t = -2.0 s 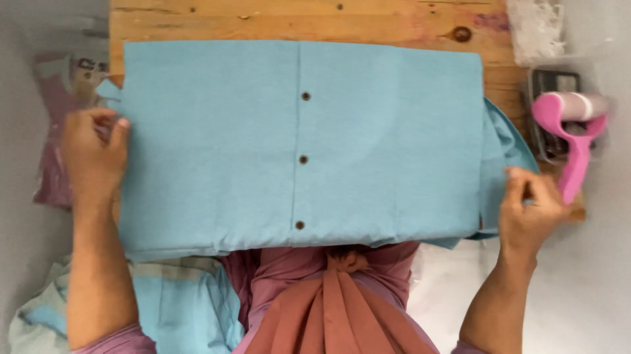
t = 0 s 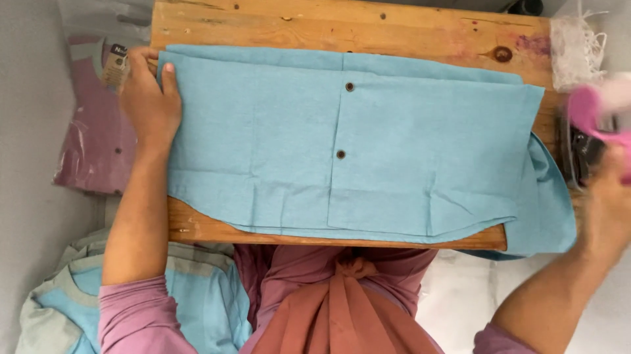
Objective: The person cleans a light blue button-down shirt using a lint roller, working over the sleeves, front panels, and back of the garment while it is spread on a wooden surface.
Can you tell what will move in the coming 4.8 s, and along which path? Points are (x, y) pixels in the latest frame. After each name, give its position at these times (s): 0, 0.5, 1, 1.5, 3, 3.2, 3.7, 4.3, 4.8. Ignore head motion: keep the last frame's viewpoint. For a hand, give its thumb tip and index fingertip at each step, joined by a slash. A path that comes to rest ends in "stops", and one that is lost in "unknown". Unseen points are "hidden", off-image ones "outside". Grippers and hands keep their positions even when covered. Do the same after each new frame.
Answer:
pink lint roller: (603, 123) (472, 110) (372, 155) (427, 175) (345, 155) (232, 126) (342, 157) (194, 166) (285, 188)
left hand: (166, 66)/(156, 61) (171, 69)/(158, 45) (171, 67)/(160, 47) (173, 66)/(163, 45) (185, 58)/(168, 67) (187, 57)/(174, 74) (187, 60)/(171, 71) (193, 61)/(167, 76) (194, 61)/(172, 72)
right hand: (594, 134)/(614, 138) (488, 109)/(506, 121) (398, 161)/(406, 161) (452, 186)/(461, 181) (381, 175)/(373, 148) (261, 143)/(251, 114) (364, 177)/(355, 145) (238, 183)/(209, 161) (327, 201)/(290, 184)

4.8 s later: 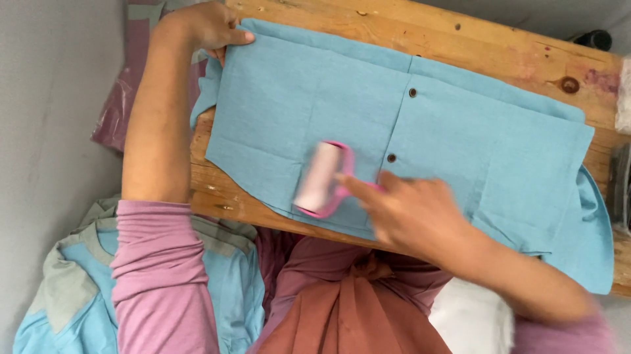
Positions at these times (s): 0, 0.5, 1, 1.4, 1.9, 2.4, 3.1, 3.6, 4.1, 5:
light blue button-down shirt: (394, 150) (391, 148) (390, 138) (392, 137) (390, 144) (391, 148) (386, 147) (379, 145) (373, 150) (372, 147)
pink lint roller: (332, 182) (338, 189) (262, 72) (304, 109) (338, 70) (408, 125) (471, 111) (546, 167) (614, 182) (595, 213)
left hand: (254, 38)/(230, 45) (245, 27)/(229, 38) (159, 15)/(183, 8) (189, 10)/(201, 11) (248, 16)/(239, 20) (256, 24)/(241, 17) (261, 25)/(245, 25) (257, 21)/(243, 22) (252, 22)/(238, 23) (250, 22)/(238, 22)
right hand: (375, 203)/(340, 179) (376, 217)/(348, 189) (284, 98)/(275, 67) (329, 143)/(317, 107) (361, 98)/(352, 67) (440, 152)/(422, 124) (495, 147)/(493, 112) (564, 198)/(563, 167) outside/(627, 182) outside/(616, 208)

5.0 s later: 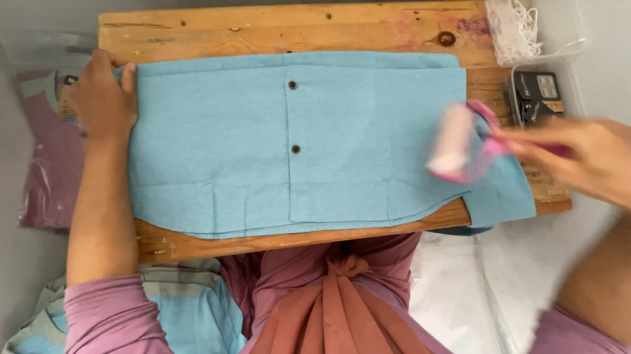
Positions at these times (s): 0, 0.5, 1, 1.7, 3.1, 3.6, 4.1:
light blue button-down shirt: (296, 144) (298, 142) (297, 142) (296, 145) (292, 133) (308, 169) (292, 214)
pink lint roller: (469, 144) (408, 116) (345, 72) (442, 126) (543, 81) (539, 73) (539, 73)
left hand: (130, 64)/(117, 68) (128, 63)/(116, 67) (128, 63)/(117, 68) (127, 64)/(116, 67) (124, 136)/(131, 141) (144, 139)/(127, 119) (181, 340)/(169, 334)
right hand: (507, 157)/(487, 133) (438, 122)/(427, 109) (376, 96)/(364, 71) (458, 150)/(457, 129) (536, 118)/(551, 109) (442, 141)/(490, 118) (371, 216)/(372, 209)

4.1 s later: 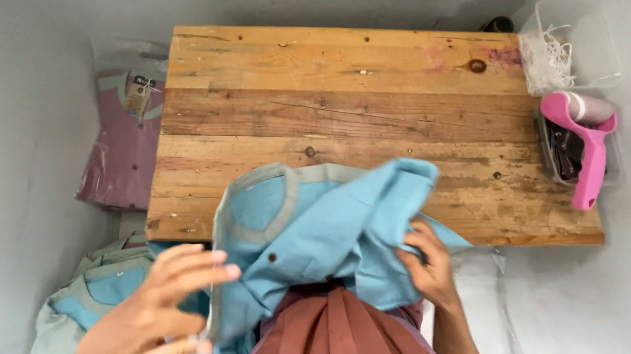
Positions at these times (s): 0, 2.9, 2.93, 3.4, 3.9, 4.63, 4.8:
light blue button-down shirt: (320, 236) (251, 150) (253, 154) (263, 165) (258, 163) (260, 170) (259, 171)
pink lint roller: (586, 130) (586, 130) (586, 130) (586, 130) (540, 80) (354, 114) (438, 132)
left hand: (210, 343)/(198, 336) (151, 54)/(157, 44) (168, 61)/(173, 52) (182, 83)/(184, 78) (180, 80)/(179, 82) (192, 81)/(176, 84) (188, 78)/(176, 79)
right hand: (397, 248)/(398, 241) (515, 148)/(494, 138) (513, 155)/(488, 146) (538, 173)/(543, 164) (541, 122)/(526, 136) (389, 115)/(388, 114) (473, 128)/(477, 135)

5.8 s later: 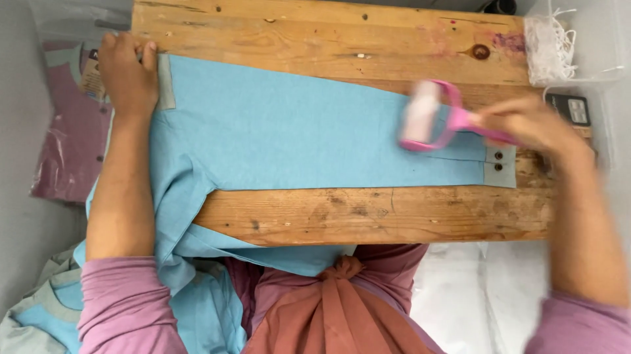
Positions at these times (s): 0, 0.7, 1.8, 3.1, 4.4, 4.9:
light blue button-down shirt: (237, 149) (237, 149) (234, 149) (232, 149) (237, 162) (235, 150)
pink lint roller: (437, 117) (239, 143) (438, 152) (287, 149) (205, 145) (172, 120)
left hand: (150, 43)/(139, 58) (150, 44)/(140, 57) (147, 44)/(138, 57) (145, 42)/(134, 48) (152, 44)/(137, 26) (153, 41)/(142, 39)
right hand: (470, 120)/(470, 121) (272, 138)/(267, 136) (472, 158)/(463, 157) (316, 146)/(307, 132) (262, 163)/(243, 137) (224, 134)/(211, 109)

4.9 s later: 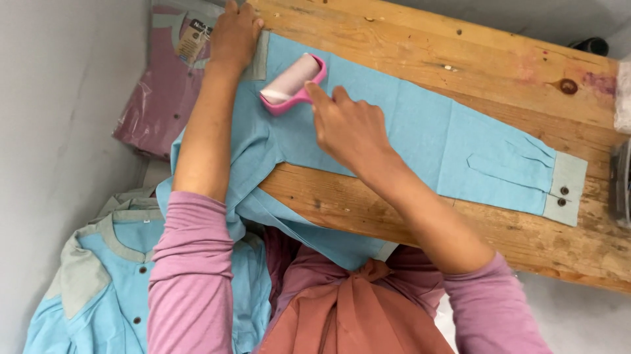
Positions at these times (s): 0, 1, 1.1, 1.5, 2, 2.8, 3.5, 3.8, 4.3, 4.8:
light blue button-down shirt: (301, 136) (299, 136) (300, 135) (298, 134) (293, 134) (290, 132) (293, 133) (286, 134) (284, 131) (282, 130)
pink lint roller: (298, 87) (298, 47) (309, 67) (366, 158) (304, 85) (341, 151) (310, 49) (465, 117) (367, 68) (502, 129)
left hand: (260, 20)/(249, 17) (259, 23)/(252, 13) (257, 21)/(251, 19) (254, 17)/outside (252, 16)/(240, 13) (252, 17)/(237, 19) (253, 17)/(239, 19) (250, 18)/(238, 34) (245, 14)/(236, 27) (245, 12)/(231, 14)
right hand: (322, 112)/(316, 87) (309, 76)/(308, 49) (323, 102)/(319, 71) (386, 192)/(381, 161) (327, 118)/(317, 89) (374, 170)/(357, 152) (331, 49)/(335, 59) (493, 119)/(488, 122) (381, 62)/(397, 72) (535, 137)/(532, 136)

